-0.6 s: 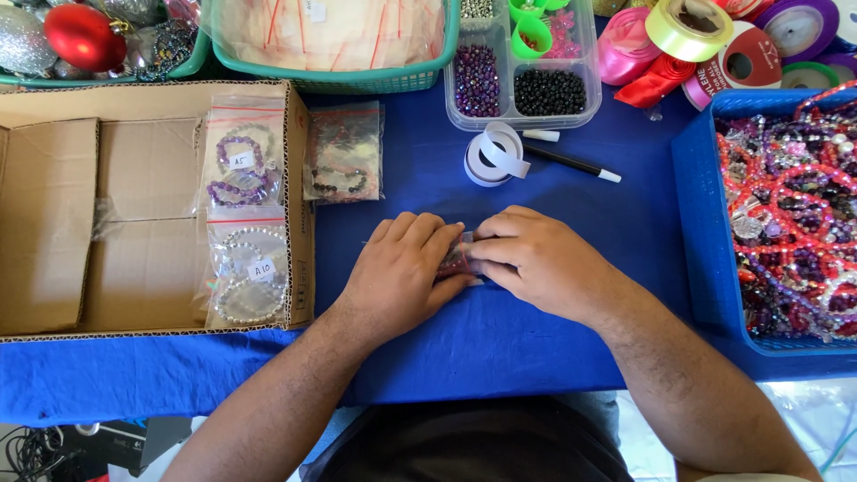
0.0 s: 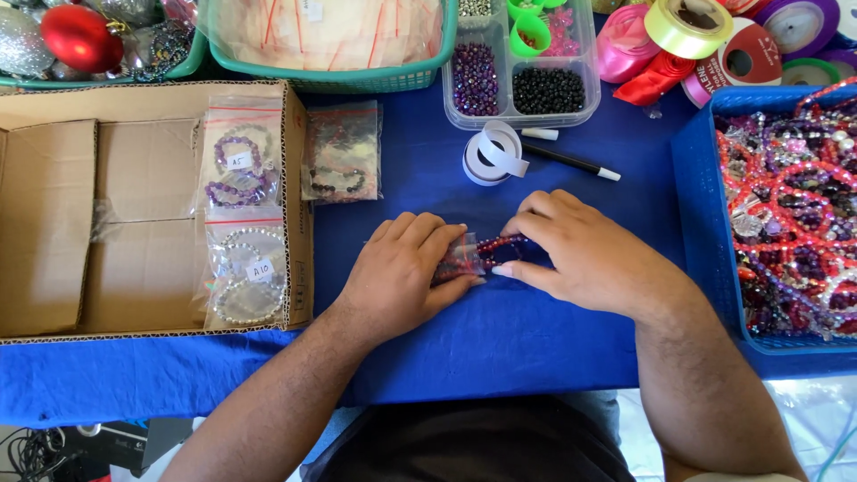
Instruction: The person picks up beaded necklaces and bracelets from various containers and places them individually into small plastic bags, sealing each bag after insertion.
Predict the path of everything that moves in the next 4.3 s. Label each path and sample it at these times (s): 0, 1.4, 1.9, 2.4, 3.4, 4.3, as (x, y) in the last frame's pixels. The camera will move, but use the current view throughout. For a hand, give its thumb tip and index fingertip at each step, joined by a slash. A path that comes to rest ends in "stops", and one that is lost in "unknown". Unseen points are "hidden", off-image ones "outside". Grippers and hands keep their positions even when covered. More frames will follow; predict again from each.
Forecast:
small clear plastic zip bag: (455, 258) (467, 286) (466, 296) (455, 292) (454, 293) (446, 291)
bunch of purple and red beaded bracelets: (498, 246) (518, 219) (509, 219) (492, 216) (472, 223) (463, 229)
left hand: (471, 286)/(459, 228) (478, 264)/(481, 229) (481, 270)/(484, 212) (460, 247)/(469, 197) (452, 245)/(453, 257) (438, 227)/(464, 241)
right hand: (504, 279)/(509, 242) (565, 166)/(549, 189) (545, 146)/(534, 182) (552, 152)/(529, 182) (513, 210)/(498, 192) (513, 241)/(485, 217)

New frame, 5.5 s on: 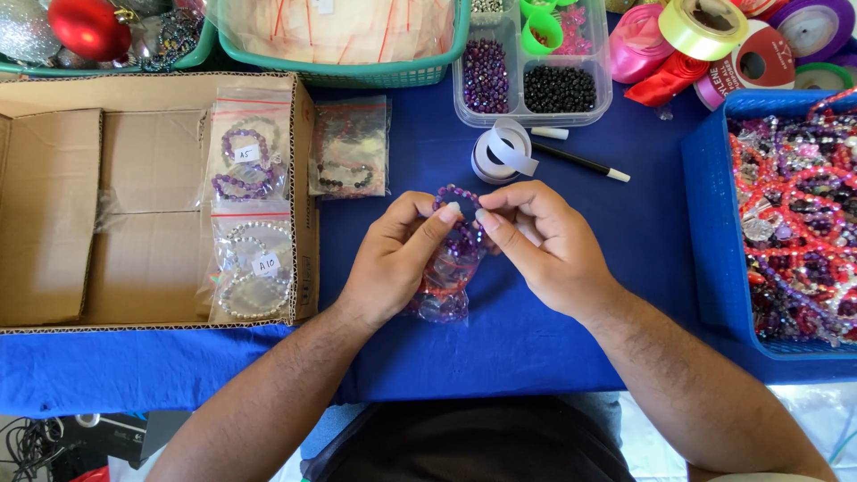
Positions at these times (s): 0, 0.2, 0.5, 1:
small clear plastic zip bag: (446, 277) (450, 272) (461, 260) (488, 255)
bunch of purple and red beaded bracelets: (459, 222) (452, 212) (441, 198) (430, 226)
left hand: (446, 214)/(453, 218) (436, 208)/(443, 216) (424, 203)/(429, 197) (433, 239)/(442, 208)
right hand: (492, 224)/(489, 206) (494, 220)/(483, 187) (477, 241)/(473, 240) (494, 218)/(503, 224)

